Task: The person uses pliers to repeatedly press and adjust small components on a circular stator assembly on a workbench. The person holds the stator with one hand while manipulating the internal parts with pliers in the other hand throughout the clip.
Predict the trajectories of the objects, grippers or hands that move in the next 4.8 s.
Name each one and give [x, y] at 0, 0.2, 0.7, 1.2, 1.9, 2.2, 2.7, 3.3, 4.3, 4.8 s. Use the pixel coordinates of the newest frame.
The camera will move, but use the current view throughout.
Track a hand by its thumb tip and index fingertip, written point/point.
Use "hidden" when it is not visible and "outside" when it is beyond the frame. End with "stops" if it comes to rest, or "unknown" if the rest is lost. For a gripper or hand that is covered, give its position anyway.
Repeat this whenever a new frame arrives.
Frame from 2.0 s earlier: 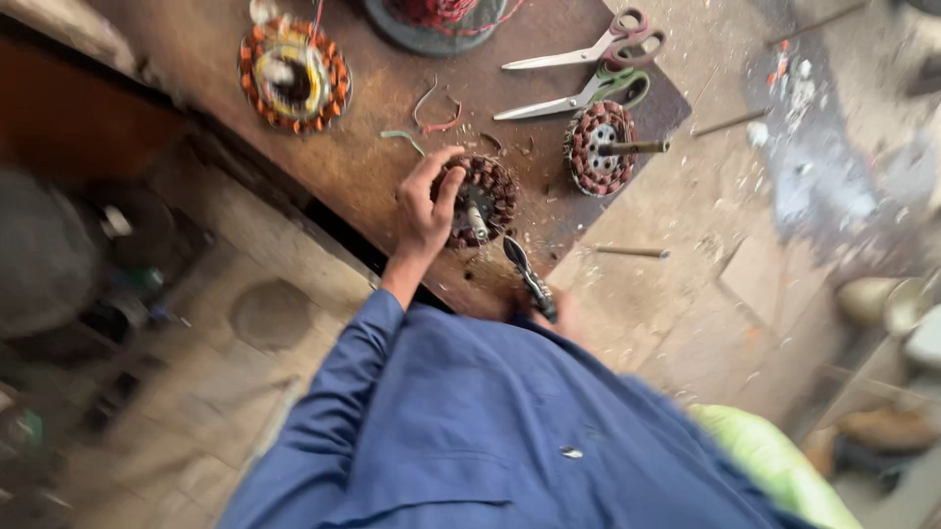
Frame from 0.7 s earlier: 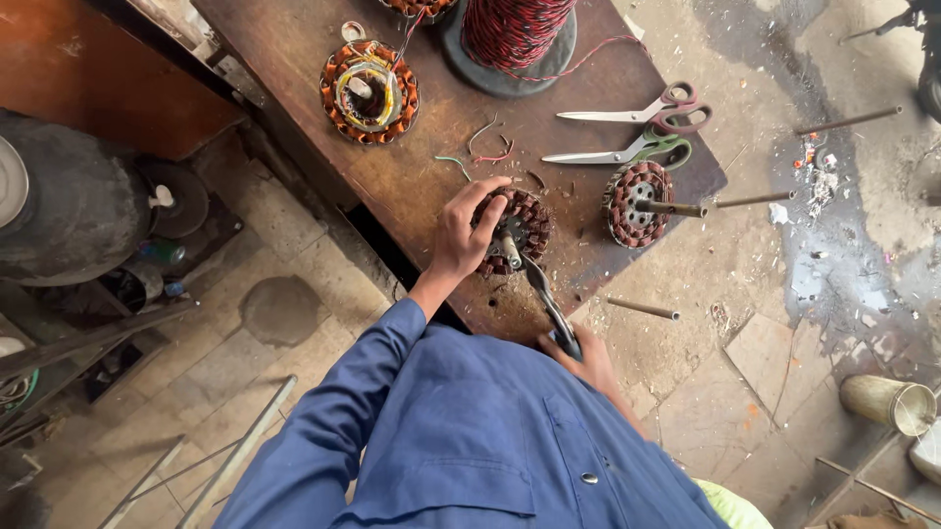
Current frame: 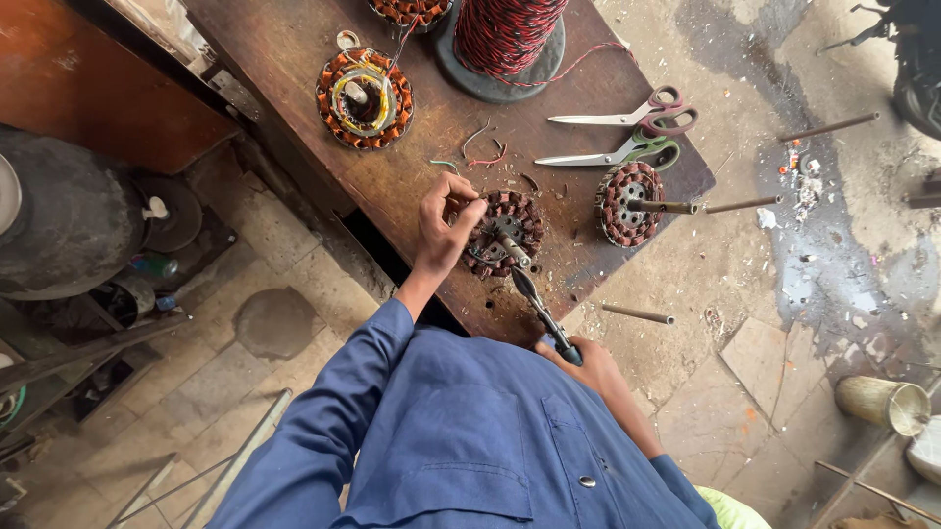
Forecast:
dark copper-wound stator with shaft: [500, 234] [495, 235] [494, 233] [497, 234] [486, 242] [486, 239] [481, 241] [475, 236] [482, 235] [483, 239]
left hand: [481, 204]/[470, 202] [481, 204]/[475, 196] [482, 198]/[493, 189] [483, 191]/[493, 183] [474, 198]/[471, 200] [487, 199]/[475, 199] [478, 196]/[488, 179] [468, 193]/[487, 190] [468, 196]/[478, 191] [467, 199]/[479, 195]
right hand: [538, 350]/[558, 365] [542, 347]/[559, 368] [535, 337]/[543, 360] [528, 335]/[546, 352] [538, 344]/[561, 332] [535, 341]/[561, 327] [553, 355]/[563, 333] [538, 348]/[557, 348] [526, 343]/[546, 337] [530, 346]/[554, 348]

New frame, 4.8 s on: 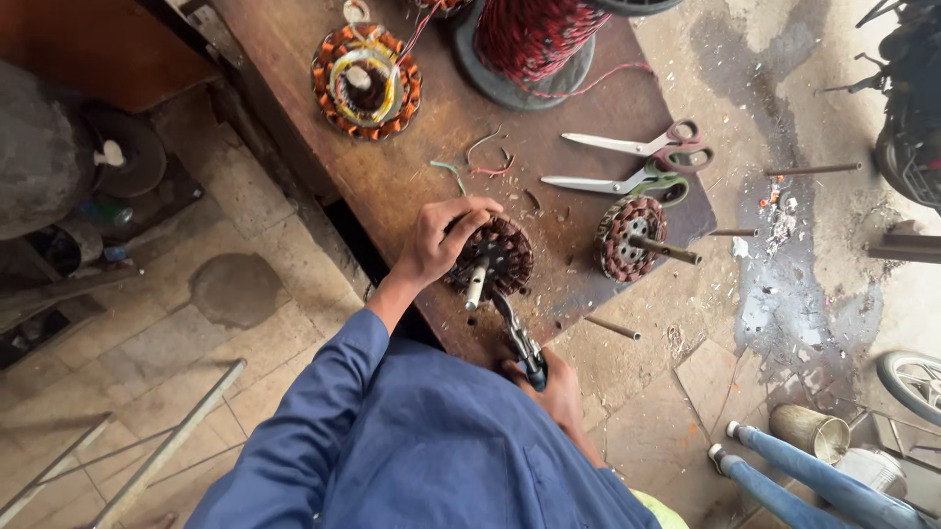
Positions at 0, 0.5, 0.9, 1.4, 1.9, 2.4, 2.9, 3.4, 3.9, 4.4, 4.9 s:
black-handled cutting pliers: [519, 336] [528, 329] [523, 342] [518, 329] [522, 328] [529, 337] [530, 331] [528, 331] [530, 328] [528, 313] [535, 337]
left hand: [483, 211]/[493, 208] [490, 208]/[502, 206] [491, 209]/[496, 206] [491, 209]/[496, 209] [487, 208]/[495, 208] [486, 211]/[497, 210] [485, 204]/[496, 207] [485, 201]/[494, 199] [488, 201]/[493, 202] [489, 195]/[495, 198] [478, 192]/[496, 181]
right hand: [510, 366]/[532, 371] [522, 364]/[533, 364] [515, 371]/[524, 364] [513, 369]/[525, 371] [511, 362]/[536, 379] [516, 364]/[534, 371] [519, 364]/[524, 356] [518, 369]/[536, 366] [524, 364]/[548, 357] [525, 349]/[540, 353] [523, 371]/[550, 380]

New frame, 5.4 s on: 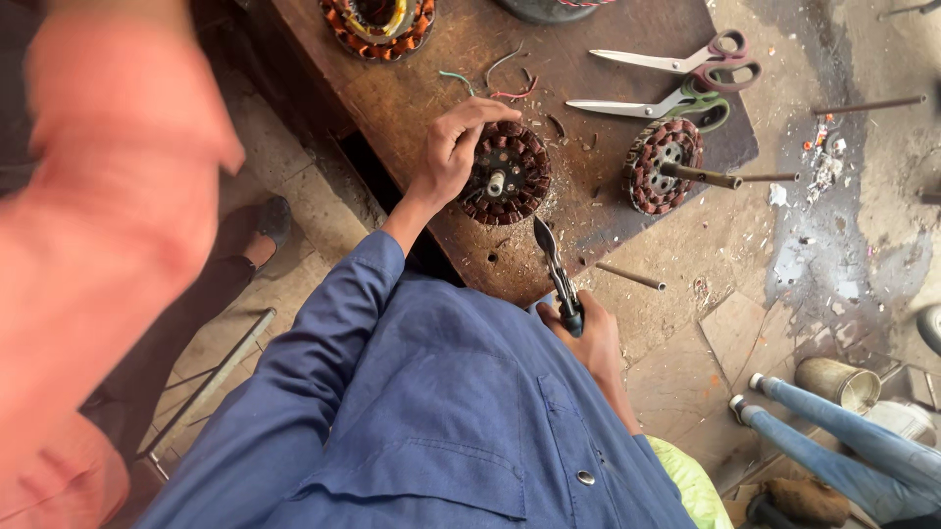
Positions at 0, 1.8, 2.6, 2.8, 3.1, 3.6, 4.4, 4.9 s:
black-handled cutting pliers: [559, 273] [569, 269] [548, 240] [552, 251] [554, 253] [556, 256] [548, 263] [557, 254]
dark copper-wound stator with shaft: [503, 173] [518, 163] [508, 148] [507, 149] [519, 165] [523, 170] [513, 179] [519, 178]
left hand: [480, 119]/[511, 115] [505, 103]/[539, 101] [512, 96]/[526, 84] [512, 98]/[532, 95] [534, 118]/[552, 122] [531, 121]/[551, 124] [534, 133]/[551, 138] [533, 130]/[550, 132]
right hand: [539, 309]/[572, 324] [562, 310]/[596, 304] [538, 288]/[553, 304] [537, 290]/[560, 295] [545, 285]/[567, 295] [545, 286]/[563, 289] [549, 295]/[564, 302] [551, 295]/[565, 287]

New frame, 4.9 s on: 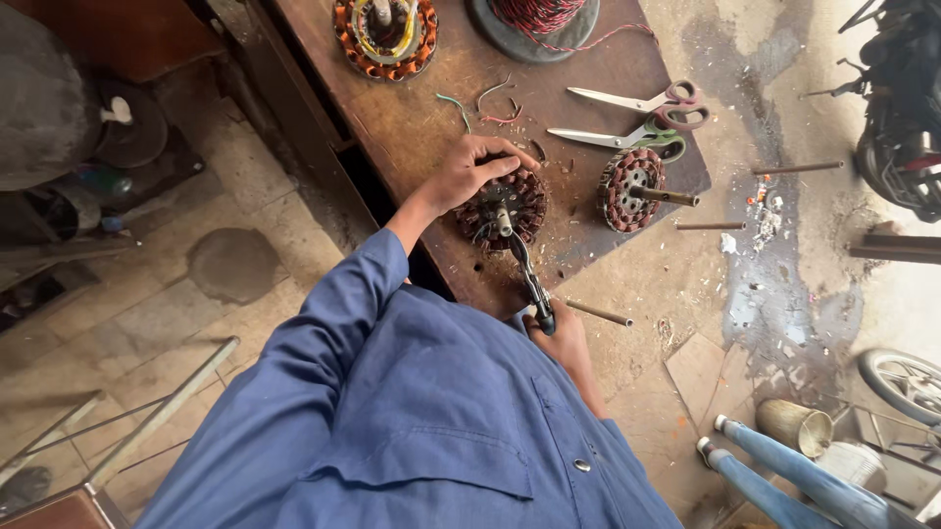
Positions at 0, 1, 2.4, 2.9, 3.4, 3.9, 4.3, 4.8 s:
black-handled cutting pliers: [532, 285] [523, 284] [517, 283] [523, 276] [538, 279] [536, 261] [517, 263] [505, 268]
dark copper-wound stator with shaft: [503, 207] [493, 195] [486, 195] [499, 188] [484, 188] [487, 183] [478, 181] [482, 173]
left hand: [517, 165]/[531, 168] [510, 161]/[525, 163] [496, 152]/[509, 154] [499, 146]/[513, 146] [492, 148]/[504, 144] [491, 144]/[504, 142] [475, 138]/[490, 137] [471, 128]/[484, 129]
right hand: [528, 323]/[540, 317] [521, 322]/[530, 322] [502, 316]/[521, 328] [511, 303]/[535, 319] [526, 309]/[544, 324] [523, 286]/[554, 306] [509, 289]/[527, 305] [505, 303]/[520, 314]

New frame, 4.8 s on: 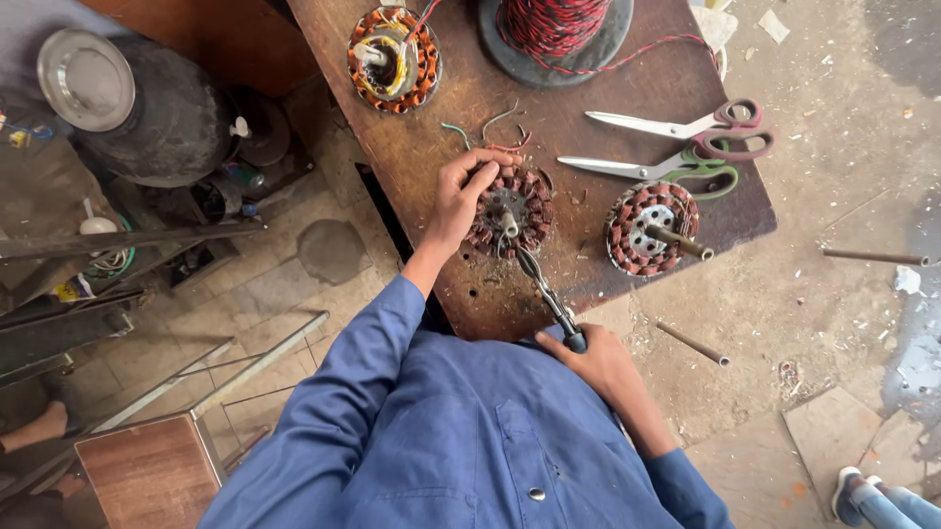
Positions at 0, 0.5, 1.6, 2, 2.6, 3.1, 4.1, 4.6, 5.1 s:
black-handled cutting pliers: [553, 300] [557, 309] [563, 297] [563, 298] [556, 299] [563, 301] [572, 310] [569, 308] [557, 309]
right hand: [543, 340]/[570, 348] [548, 333]/[575, 339] [555, 328]/[585, 337] [552, 330]/[588, 336] [551, 328]/[576, 349] [560, 328]/[580, 343] [570, 333]/[574, 354] [567, 332]/[575, 350] [547, 329]/[571, 344]

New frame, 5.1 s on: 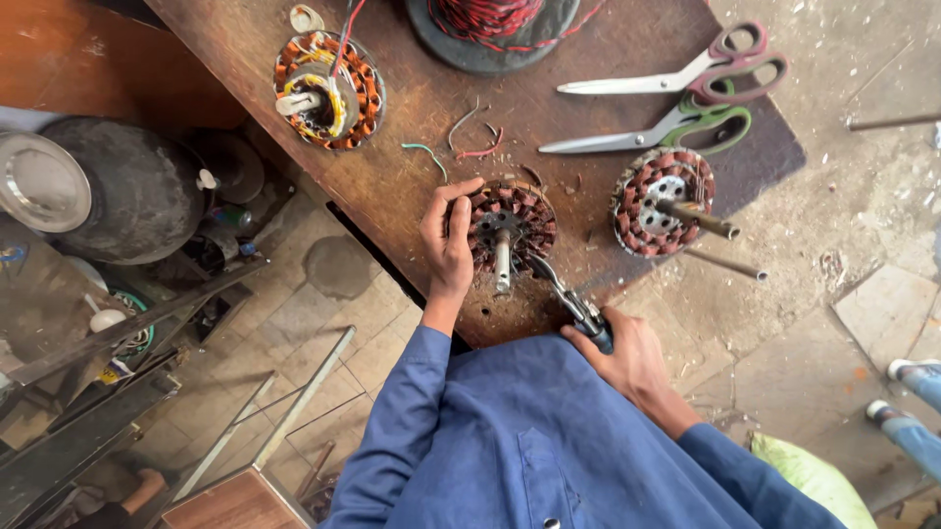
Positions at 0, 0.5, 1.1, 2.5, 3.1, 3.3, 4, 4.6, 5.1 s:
black-handled cutting pliers: [573, 304] [582, 284] [571, 297] [578, 296] [549, 302] [569, 292] [568, 288] [557, 277] [557, 279]
dark copper-wound stator with shaft: [509, 228] [500, 222] [495, 221] [484, 196] [487, 209] [485, 211] [496, 207] [499, 206] [508, 203]
left hand: [456, 198]/[472, 183] [458, 196]/[473, 180] [455, 189]/[468, 173] [439, 173]/[455, 159] [464, 174]/[458, 162] [465, 179]/[457, 165] [465, 174]/[466, 161] [461, 173]/[469, 151] [476, 174]/[485, 153]
right hand: [567, 332]/[597, 335] [583, 325]/[605, 326] [570, 331]/[589, 319] [571, 349]/[597, 344] [540, 348]/[549, 345] [559, 338]/[568, 356] [572, 327]/[591, 332] [562, 319]/[584, 318] [561, 318]/[576, 326]

